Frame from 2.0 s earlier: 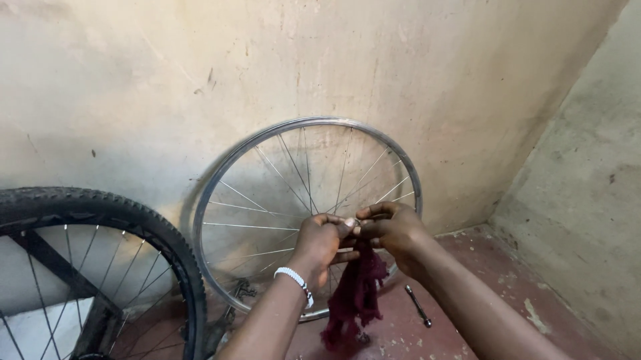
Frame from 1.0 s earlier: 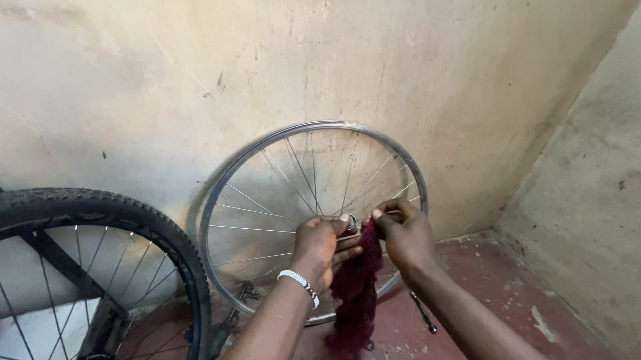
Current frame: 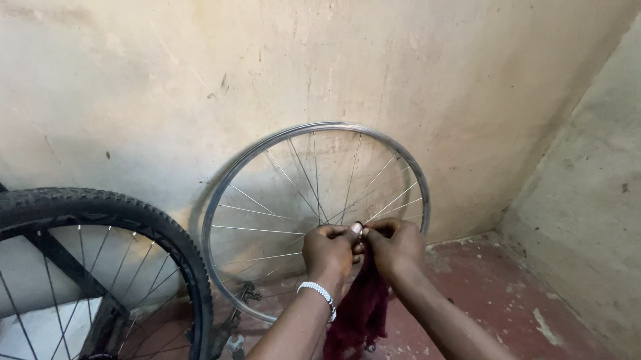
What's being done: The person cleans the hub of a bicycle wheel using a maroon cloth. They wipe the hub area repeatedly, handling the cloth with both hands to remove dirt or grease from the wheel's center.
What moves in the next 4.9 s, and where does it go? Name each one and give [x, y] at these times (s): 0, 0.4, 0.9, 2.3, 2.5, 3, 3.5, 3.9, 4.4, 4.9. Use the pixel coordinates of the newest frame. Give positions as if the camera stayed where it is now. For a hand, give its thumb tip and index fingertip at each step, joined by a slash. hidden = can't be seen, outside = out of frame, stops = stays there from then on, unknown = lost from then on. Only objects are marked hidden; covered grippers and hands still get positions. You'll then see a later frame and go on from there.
maroon cloth: [363, 305] [370, 315] [367, 315] [362, 313] [362, 310] [372, 316] [369, 309] [356, 310] [367, 307] [355, 308]
small metal ring: [359, 228] [359, 232] [364, 233] [358, 233] [358, 230] [361, 230] [360, 241] [354, 231] stops
left hand: [357, 229]/[350, 233] [358, 239]/[357, 236] [362, 239]/[359, 231] [357, 238]/[354, 231] [354, 235]/[352, 229] [359, 232]/[357, 232] [353, 243]/[358, 244] [351, 233]/[356, 236] [355, 241]/[354, 238] [356, 238]/[354, 236]

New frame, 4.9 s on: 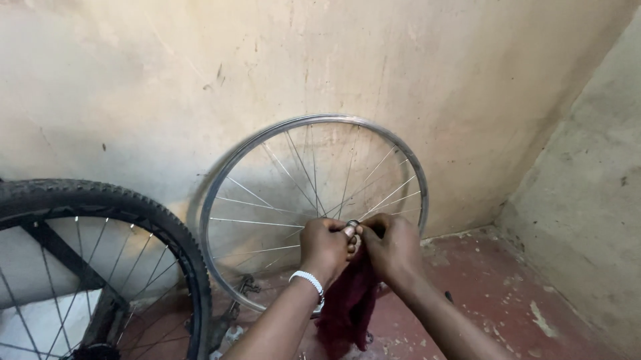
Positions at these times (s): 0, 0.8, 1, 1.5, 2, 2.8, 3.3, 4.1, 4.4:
maroon cloth: [351, 300] [352, 299] [354, 308] [360, 302] [353, 299] [369, 300] [352, 309] [348, 304] [357, 312]
small metal ring: [353, 226] [355, 231] [355, 239] [354, 225] [355, 227] [357, 229] [354, 236] [352, 231] [351, 237]
left hand: [352, 231]/[350, 229] [359, 238]/[356, 241] [353, 243]/[350, 245] [347, 226]/[346, 228] [349, 229]/[349, 230] [355, 231]/[355, 233] [350, 242]/[348, 247] stops
right hand: [363, 232]/[360, 229] [365, 237]/[363, 233] [363, 240]/[357, 234] [359, 238]/[360, 232] [359, 242]/[363, 235] [365, 244]/[365, 237] [359, 246]/[360, 242] [358, 241]/[361, 237] [359, 246]/[358, 240]

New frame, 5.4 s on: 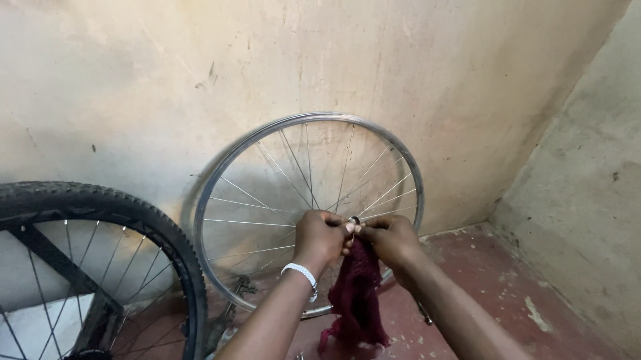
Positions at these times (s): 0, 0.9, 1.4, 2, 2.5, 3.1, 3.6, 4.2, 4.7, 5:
maroon cloth: [357, 293] [353, 299] [363, 304] [348, 280] [374, 276] [344, 274] [353, 277] [347, 277] [341, 267] [338, 264]
small metal ring: [355, 222] [352, 226] [352, 240] [354, 214] [367, 217] [360, 221] [355, 217] [351, 218] [347, 219] hidden
left hand: [348, 228]/[348, 227] [345, 223]/[350, 232] [344, 238]/[344, 243] [342, 209]/[353, 221] [359, 209]/[364, 217] [356, 212]/[346, 218] [356, 225]/[348, 220] [347, 218]/[341, 214] [342, 223]/[339, 214] [339, 219]/[334, 216]
right hand: [353, 236]/[353, 233] [358, 235]/[363, 231] [359, 241]/[354, 233] [364, 214]/[367, 204] [381, 208]/[383, 203] [365, 220]/[370, 206] [360, 219]/[360, 197] [356, 230]/[348, 215] [357, 215]/[352, 216] [359, 213]/[355, 211]

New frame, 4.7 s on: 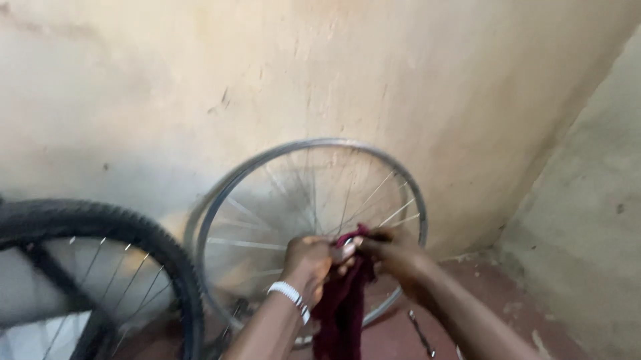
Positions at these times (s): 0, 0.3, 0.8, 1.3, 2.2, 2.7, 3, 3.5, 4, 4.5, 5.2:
small metal ring: [350, 246] hidden hidden hidden hidden hidden [351, 236] [351, 234] [355, 227] [364, 232] [359, 227]
left hand: [345, 250]/[341, 240] [342, 246]/[337, 243] [344, 241]/[335, 236] [352, 234]/[340, 236] [337, 236]/[343, 248] [345, 242]/[342, 237] [344, 236]/[343, 230] [340, 232]/[339, 229] [345, 226]/[340, 226] [345, 235]/[337, 231] [305, 231]/[303, 232]
right hand: [359, 243]/[354, 244] [361, 241]/[357, 238] [356, 246]/[359, 239] [351, 238]/[352, 236] [345, 257]/[351, 259] [351, 235]/[349, 242] [375, 225]/[361, 236] [350, 251]/[350, 228] [365, 239]/[361, 230] [368, 230]/[368, 230] [355, 228]/[356, 227]

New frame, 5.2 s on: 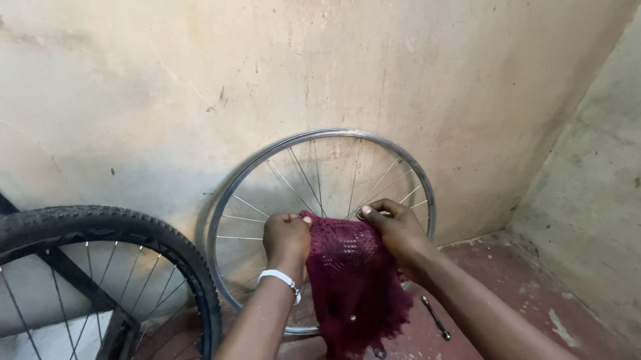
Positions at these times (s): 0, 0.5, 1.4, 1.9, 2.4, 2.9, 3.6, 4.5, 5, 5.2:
maroon cloth: [353, 283] [366, 289] [357, 289] [362, 289] [369, 299] [362, 297] [348, 290] [366, 302] [366, 307] [366, 311]
small metal ring: [362, 214] [344, 218] [349, 220] [339, 222] [343, 224] [343, 232] [333, 228] [346, 233] [349, 231] [351, 234]
left hand: [309, 222]/[307, 223] [342, 224]/[338, 218] [343, 224]/[342, 223] [338, 224]/[338, 227] [341, 227]/[340, 228] [341, 233]/[350, 233] [331, 226]/[326, 228] [341, 232]/[339, 229] [346, 237]/[344, 231] [348, 243]/[346, 238]
right hand: [357, 215]/[359, 214] [345, 233]/[340, 224] [350, 229]/[355, 221] [362, 211]/[356, 213] [356, 228]/[362, 229] [360, 231]/[360, 234] [370, 243]/[373, 238] [357, 233]/[354, 227] [357, 235]/[356, 229] [359, 238]/[357, 234]

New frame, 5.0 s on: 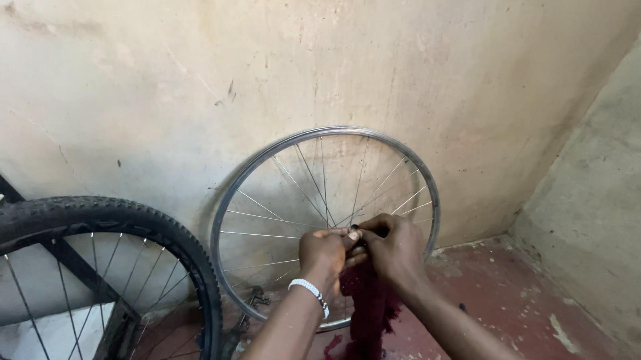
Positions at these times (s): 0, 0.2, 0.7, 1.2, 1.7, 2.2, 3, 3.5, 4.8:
maroon cloth: [371, 308] [370, 312] [368, 313] [372, 318] [360, 316] stops
small metal ring: [355, 231] [357, 234] [356, 240] [360, 249] [354, 233] [357, 248] [356, 253] [357, 245] [360, 242]
left hand: [352, 237]/[350, 231] [354, 243]/[352, 238] [351, 246]/[352, 242] [358, 252]/[358, 248] [350, 236]/[350, 237] [352, 246]/[351, 244] [350, 251]/[351, 254] [354, 250]/[350, 247] [358, 252]/[354, 249]
right hand: [364, 235]/[362, 229] [365, 239]/[363, 235] [368, 246]/[365, 240] [369, 246]/[364, 238] [361, 239]/[358, 231] [366, 240]/[358, 238] [363, 250]/[357, 244] [361, 243]/[360, 240] [369, 245]/[367, 240]

